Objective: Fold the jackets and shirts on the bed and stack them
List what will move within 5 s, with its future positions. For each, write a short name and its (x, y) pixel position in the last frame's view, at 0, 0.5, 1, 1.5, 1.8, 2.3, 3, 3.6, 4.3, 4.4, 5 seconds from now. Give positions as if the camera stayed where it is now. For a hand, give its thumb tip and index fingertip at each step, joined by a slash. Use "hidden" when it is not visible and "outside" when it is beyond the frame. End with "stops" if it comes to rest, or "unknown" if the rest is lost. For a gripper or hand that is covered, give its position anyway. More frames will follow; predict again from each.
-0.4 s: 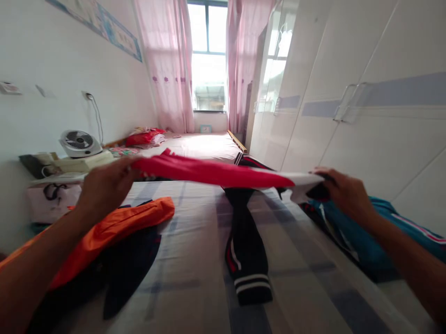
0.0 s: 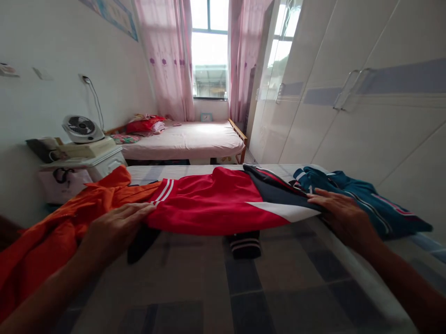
red, navy and white track jacket: (226, 201) (223, 228) (224, 230) (222, 227) (222, 228) (221, 221) (221, 221) (225, 216) (228, 213) stops
left hand: (146, 225)/(157, 212) (134, 270)/(147, 255) (164, 249)/(157, 250) (160, 245)/(158, 239) (161, 246)/(158, 243) (162, 230)/(157, 227) (165, 235)/(170, 222) (283, 192)/(289, 188) (280, 221)/(284, 211) (279, 221)/(283, 211) (288, 228)/(285, 210)
right hand: (320, 213)/(308, 205) (327, 257)/(306, 242) (296, 212)/(296, 214) (295, 214)/(295, 199) (287, 201)/(293, 197) (293, 186)/(297, 181) (302, 232)/(293, 221) (291, 246)/(283, 236) (327, 247)/(324, 246) (332, 243)/(326, 241) (330, 231)/(322, 230)

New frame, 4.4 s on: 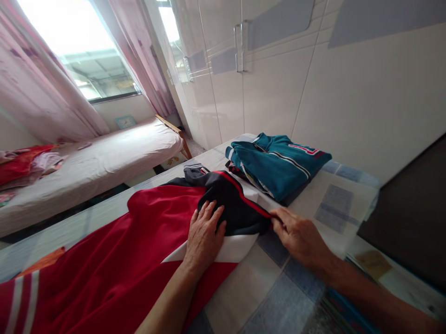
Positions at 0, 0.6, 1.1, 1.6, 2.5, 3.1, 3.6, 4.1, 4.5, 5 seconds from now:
red, navy and white track jacket: (160, 250) (160, 251) (155, 249) (172, 240) (170, 261) (162, 260) (158, 267) (159, 273) (172, 260) (169, 260)
left hand: (222, 221)/(224, 206) (233, 225)/(225, 203) (212, 203)/(213, 192) (190, 171)/(198, 168) (148, 246)/(160, 244) outside outside unknown
right hand: (273, 219)/(268, 218) (264, 213)/(258, 214) (245, 218)/(244, 222) (245, 217)/(244, 222) (246, 216)/(249, 218) (251, 226)/(249, 223) (253, 239)/(245, 238) (209, 221)/(209, 224) (196, 177)/(198, 171) (193, 181)/(195, 175)

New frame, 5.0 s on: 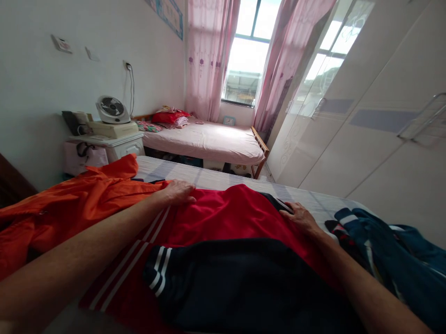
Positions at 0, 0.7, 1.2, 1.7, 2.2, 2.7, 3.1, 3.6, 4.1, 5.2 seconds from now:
red, navy and white track jacket: (223, 255) (229, 252) (239, 271) (241, 275) (232, 269) (236, 265) (235, 266) (236, 268) (238, 268) (234, 270)
left hand: (192, 194)/(191, 192) (195, 190)/(195, 186) (170, 216)/(186, 213) (210, 220)/(215, 218) (225, 243)/(221, 222) (224, 243)/(220, 221) (225, 243)/(220, 222) (224, 242)/(220, 221) (224, 242)/(220, 222) (159, 214)/(172, 208)
right hand: (283, 209)/(284, 204) (291, 203)/(287, 199) (331, 242)/(322, 234) (299, 208)/(292, 204) (265, 217)/(264, 217) (299, 207)/(292, 200) (279, 214)/(277, 216) (291, 216)/(279, 205) (318, 207)/(314, 201) (326, 246)/(309, 238)

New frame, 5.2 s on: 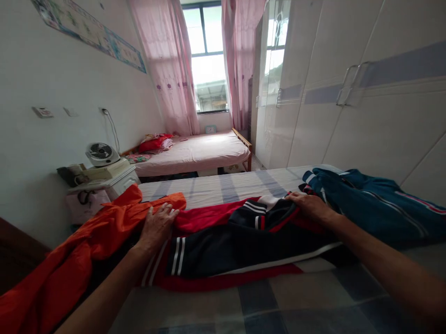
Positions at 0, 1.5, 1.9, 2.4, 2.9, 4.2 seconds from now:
left hand: (169, 218)/(177, 212) (197, 223)/(198, 215) (238, 229)/(254, 227) (250, 231)/(251, 228) (203, 231)/(209, 226) (182, 215)/(184, 210)
right hand: (294, 201)/(284, 201) (285, 203)/(285, 195) (285, 204)/(285, 196) (286, 200)/(283, 195) (290, 211)/(282, 204) (286, 192)/(288, 198)

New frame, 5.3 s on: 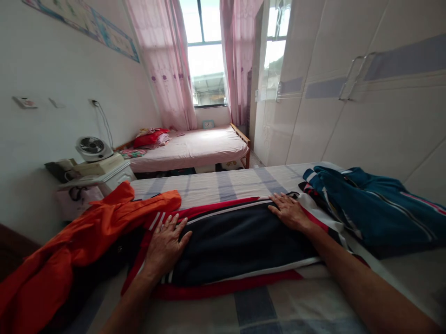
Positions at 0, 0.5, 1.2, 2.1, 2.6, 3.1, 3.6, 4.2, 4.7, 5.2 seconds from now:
red, navy and white track jacket: (233, 243) (235, 241) (234, 243) (235, 240) (239, 239) (291, 232) (287, 230) (290, 230) (270, 197) (247, 236)
left hand: (190, 230)/(187, 217) (175, 223)/(174, 214) (152, 233)/(150, 243) (167, 234)/(168, 238) (163, 231)/(169, 231) (280, 180)/(277, 172) (244, 215)/(238, 211) (261, 216)/(258, 215) (286, 180)/(301, 149) (275, 283)/(293, 267)
right hand: (268, 207)/(268, 197) (273, 207)/(271, 197) (273, 207)/(271, 196) (266, 202)/(265, 192) (232, 226)/(230, 213) unknown

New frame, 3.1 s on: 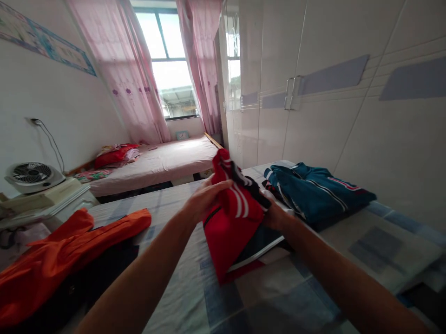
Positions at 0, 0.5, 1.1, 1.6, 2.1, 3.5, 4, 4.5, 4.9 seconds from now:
red, navy and white track jacket: (244, 227) (250, 227) (253, 226) (222, 200) (213, 240) (216, 246) (215, 241) (216, 247) (218, 250)
left hand: (230, 184)/(230, 177) (211, 221)/(207, 219) (227, 219)/(225, 218) (225, 184)/(236, 158) (238, 277)/(252, 258) (228, 189)/(230, 190) (220, 191)/(223, 192) (223, 184)/(222, 180) (207, 228)/(205, 213)

